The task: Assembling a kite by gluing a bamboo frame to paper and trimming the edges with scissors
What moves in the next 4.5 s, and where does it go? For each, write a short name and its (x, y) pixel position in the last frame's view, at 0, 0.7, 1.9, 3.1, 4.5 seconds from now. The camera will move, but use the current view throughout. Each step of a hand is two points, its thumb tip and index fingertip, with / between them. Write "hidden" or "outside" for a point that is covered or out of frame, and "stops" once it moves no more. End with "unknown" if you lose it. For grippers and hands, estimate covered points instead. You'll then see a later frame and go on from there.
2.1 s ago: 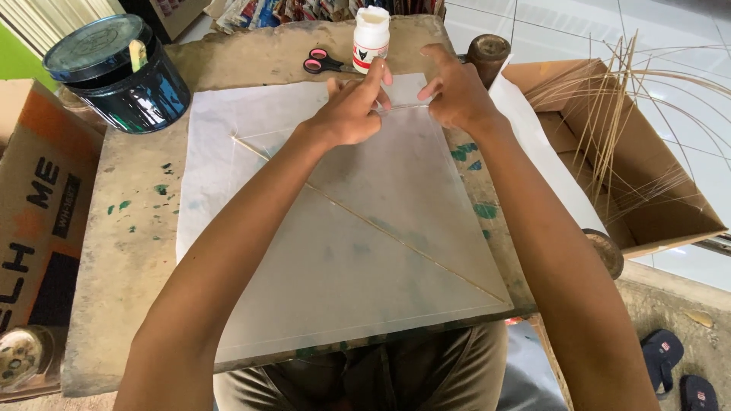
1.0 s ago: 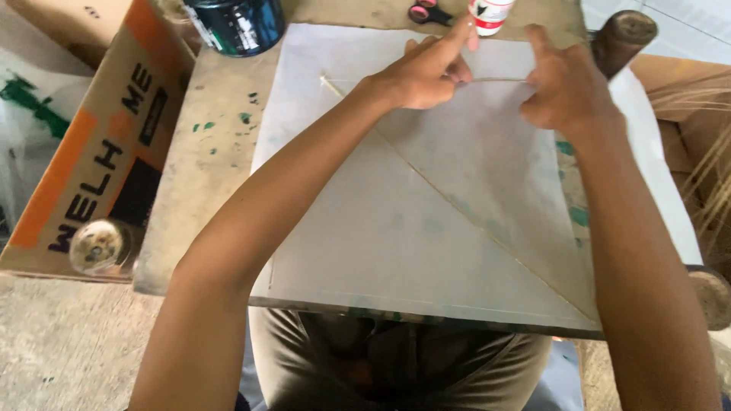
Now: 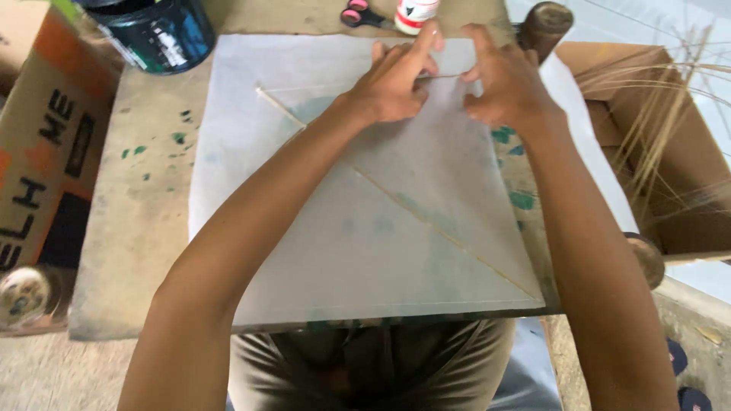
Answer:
left hand: (405, 91)/(436, 56) (422, 100)/(451, 68) (421, 101)/(458, 66) (422, 102)/(455, 70) (420, 101)/(452, 71)
right hand: (472, 104)/(462, 36) (475, 103)/(475, 16) (474, 105)/(481, 28) (466, 106)/(476, 36) (456, 101)/(484, 34)

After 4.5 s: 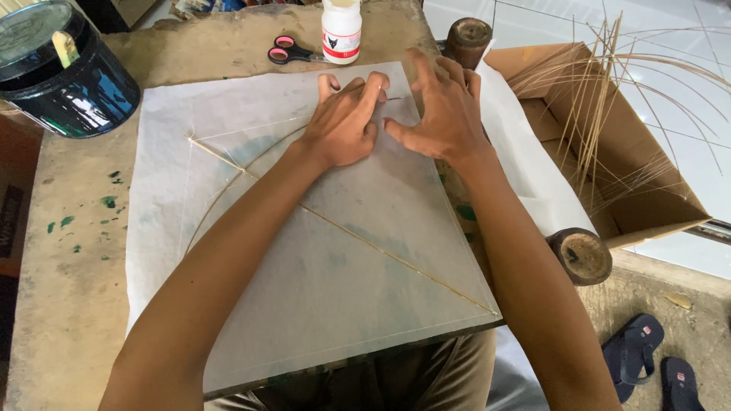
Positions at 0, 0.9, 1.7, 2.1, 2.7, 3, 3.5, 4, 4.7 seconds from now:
left hand: (357, 128)/(381, 96) (360, 128)/(385, 82) (362, 128)/(389, 85) (358, 126)/(389, 90) (360, 126)/(389, 87) (358, 126)/(388, 88) stops

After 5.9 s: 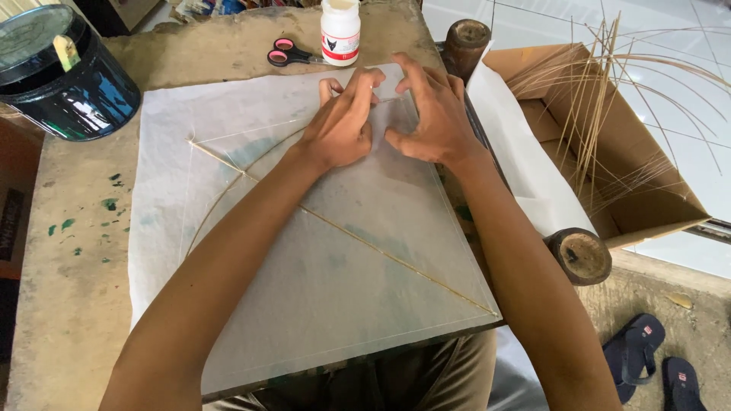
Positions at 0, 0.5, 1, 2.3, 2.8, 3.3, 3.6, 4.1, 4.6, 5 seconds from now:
black and pink scissors: (292, 55) (292, 55) (292, 55) (292, 55) (292, 55) (292, 55) (292, 55) (284, 54) (276, 53) (273, 57)
left hand: (346, 128)/(378, 94) (347, 129)/(380, 91) (383, 101)/(381, 63) (417, 82)/(417, 98) (394, 73)/(390, 88) (401, 91)/(403, 91) (374, 74)/(379, 71) (283, 38)/(280, 43) (243, 61)/(241, 78) (250, 61)/(238, 85)
right hand: (393, 133)/(393, 59) (394, 134)/(395, 58) (503, 44)/(429, 15) (501, 37)/(415, 7) (491, 28)/(403, 20) (484, 20)/(403, 12) outside outside (283, 54)/(275, 20) (287, 50)/(264, 23)

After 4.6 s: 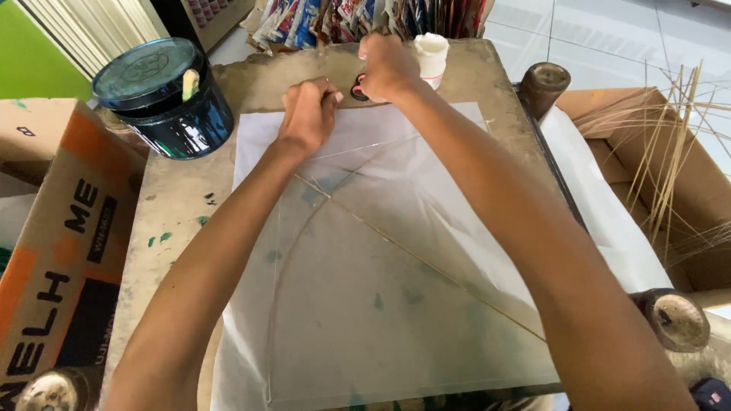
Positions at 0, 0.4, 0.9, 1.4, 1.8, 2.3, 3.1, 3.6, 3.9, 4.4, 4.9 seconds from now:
black and pink scissors: (361, 88) (357, 91) (362, 47) (432, 44) (441, 77) (454, 114) (494, 94) (475, 35) (491, 28) (484, 60) (517, 44)
left hand: (331, 94)/(328, 109) (338, 95)/(325, 116) (351, 84)/(344, 88) (422, 73)/(386, 3) (425, 94)/(390, 26) (446, 119)/(423, 58) (414, 107)/(411, 114) (420, 84)/(405, 50) (416, 84)/(400, 72) (404, 75)/(387, 80) (389, 82)/(400, 80)
right hand: (365, 87)/(361, 56) (368, 83)/(349, 58) (352, 43)/outside (448, 42)/outside (508, 47)/outside (468, 125)/(456, 83) (495, 122)/(489, 96) (459, 52)/(465, 40) (482, 38)/(486, 30) (481, 71)/(493, 54) (505, 56)/(514, 51)

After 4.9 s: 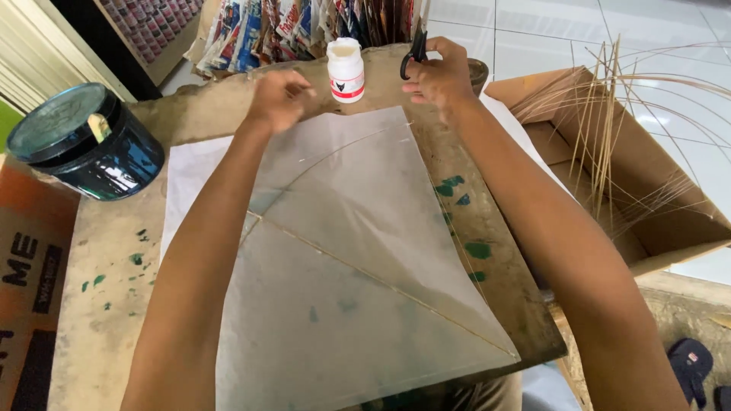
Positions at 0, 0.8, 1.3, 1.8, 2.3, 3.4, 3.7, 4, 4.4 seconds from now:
black and pink scissors: (417, 48) (410, 57) (421, 66) (416, 75) (420, 78) (412, 86) (411, 86) (411, 85) (419, 77)
left hand: (306, 99)/(316, 96) (341, 109)/(339, 111) (379, 101)/(372, 111) (381, 95)/(377, 97) (392, 124)/(394, 126) (388, 147)/(398, 137) (390, 149)/(400, 135) (391, 153)/(392, 142) (391, 148)/(389, 154)
right hand: (405, 62)/(413, 56) (393, 72)/(404, 63) (400, 78)/(416, 72) (398, 96)/(408, 76) (403, 99)/(410, 75) (395, 101)/(407, 86) (395, 101)/(408, 86) (400, 102)/(411, 82) (409, 92)/(419, 75)

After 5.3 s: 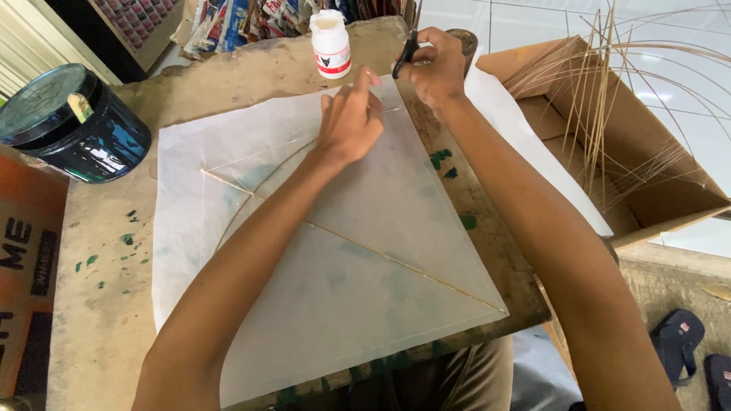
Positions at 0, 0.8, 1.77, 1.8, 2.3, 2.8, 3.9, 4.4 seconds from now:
white paper kite with bamboo frame: (320, 228) (323, 233) (324, 232) (323, 232) (287, 268) (255, 309) (240, 324) (235, 329)
black and pink scissors: (408, 49) (398, 47) (302, 105) (299, 106) (302, 98) (293, 135) (241, 177) (116, 236)
left hand: (361, 117)/(378, 89) (271, 141)/(273, 148) (273, 180)/(281, 164) (271, 179)/(281, 164) (256, 198)/(273, 190) (231, 238)/(253, 231) (155, 260)/(161, 253) (91, 307)/(95, 299)
right hand: (398, 70)/(405, 55) (392, 68)/(405, 37) (306, 129)/(301, 99) (303, 132)/(298, 101) (309, 125)/(303, 96) (296, 168)/(293, 141) (251, 208)/(243, 184) (127, 272)/(124, 244)

